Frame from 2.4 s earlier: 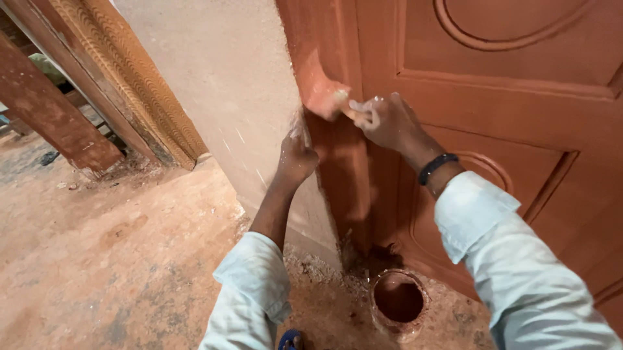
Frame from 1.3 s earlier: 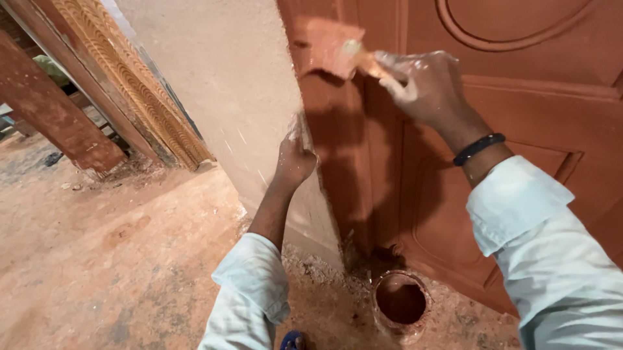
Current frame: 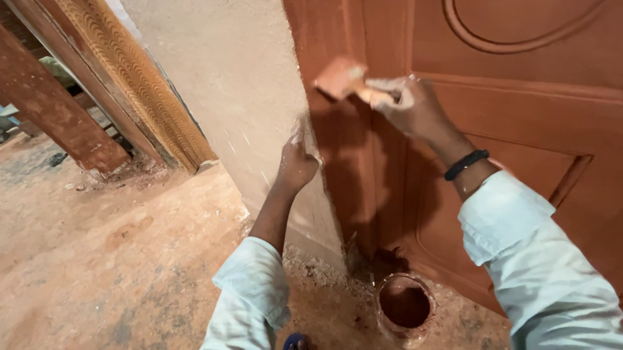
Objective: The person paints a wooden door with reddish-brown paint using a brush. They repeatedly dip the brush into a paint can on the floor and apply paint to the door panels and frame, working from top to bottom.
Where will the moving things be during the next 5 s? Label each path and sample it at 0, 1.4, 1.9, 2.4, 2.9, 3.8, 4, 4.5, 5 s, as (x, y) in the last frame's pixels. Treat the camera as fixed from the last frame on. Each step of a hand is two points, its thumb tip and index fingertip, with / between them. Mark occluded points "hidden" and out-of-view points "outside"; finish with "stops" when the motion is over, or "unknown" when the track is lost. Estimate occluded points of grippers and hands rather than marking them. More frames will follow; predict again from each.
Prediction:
paintbrush with wooden handle: (356, 86) (364, 180) (359, 157) (368, 232) (367, 205) (373, 252) (371, 237) (404, 241) (407, 299)
left hand: (324, 145)/(304, 101) (324, 167)/(321, 141) (330, 185)/(313, 148) (331, 205)/(317, 168) (328, 218)/(317, 184) (336, 251)/(330, 220) (335, 247)/(329, 215) (368, 273)/(368, 250) (384, 310)/(392, 281)
right hand: (373, 101)/(368, 81) (367, 184)/(362, 174) (369, 171)/(365, 156) (375, 233)/(368, 226) (373, 210)/(371, 195) (376, 250)/(380, 244) (372, 236)/(374, 227) (431, 259)/(426, 244) (406, 297)/(403, 295)

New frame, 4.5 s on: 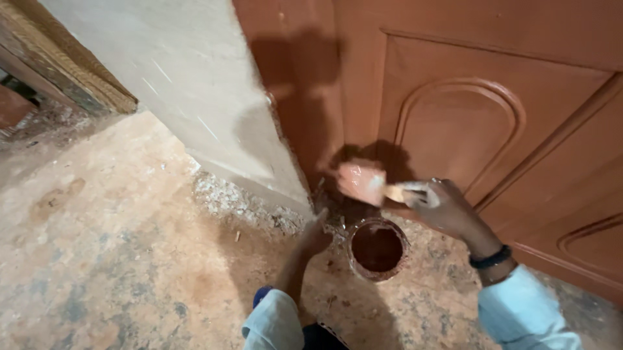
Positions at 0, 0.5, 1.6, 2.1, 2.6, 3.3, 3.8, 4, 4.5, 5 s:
paintbrush with wooden handle: (378, 188) (380, 244) (423, 262) (420, 264) (476, 294) (527, 311) (497, 276) (475, 260) (413, 184) (441, 100)
left hand: (340, 224)/(338, 199) (358, 259)/(365, 228) (368, 253)/(366, 220) (382, 260)/(381, 230) (417, 252)/(420, 226) (441, 267)/(453, 238) (410, 250)/(413, 229) (387, 242)/(390, 212) (364, 206)/(357, 201) (331, 146)/(331, 141)
right hand: (408, 205)/(401, 189) (380, 243)/(376, 240) (453, 265)/(449, 253) (445, 265)/(436, 259) (520, 319)/(509, 306) outside/(564, 342) (545, 309)/(531, 294) (521, 286)/(507, 271) (459, 209)/(447, 193) (521, 122)/(501, 112)

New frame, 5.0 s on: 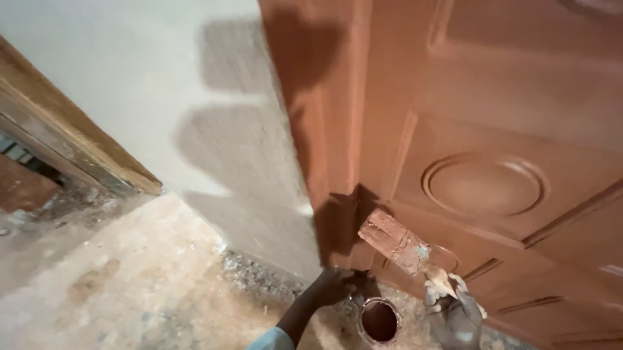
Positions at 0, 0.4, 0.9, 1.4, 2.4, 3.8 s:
paintbrush with wooden handle: (417, 258) (395, 245) (380, 225) (364, 213) (364, 180) (365, 204)
left hand: (360, 287)/(359, 281) (322, 258)/(308, 224) (317, 239)/(287, 198) (313, 237)/(284, 192) (318, 235)/(290, 187) (325, 235)/(298, 191)
right hand: (456, 280)/(447, 270) (435, 265)/(423, 256) (406, 232)/(400, 228) (385, 217)/(374, 214) (393, 195)/(382, 190) (376, 199)/(361, 199)

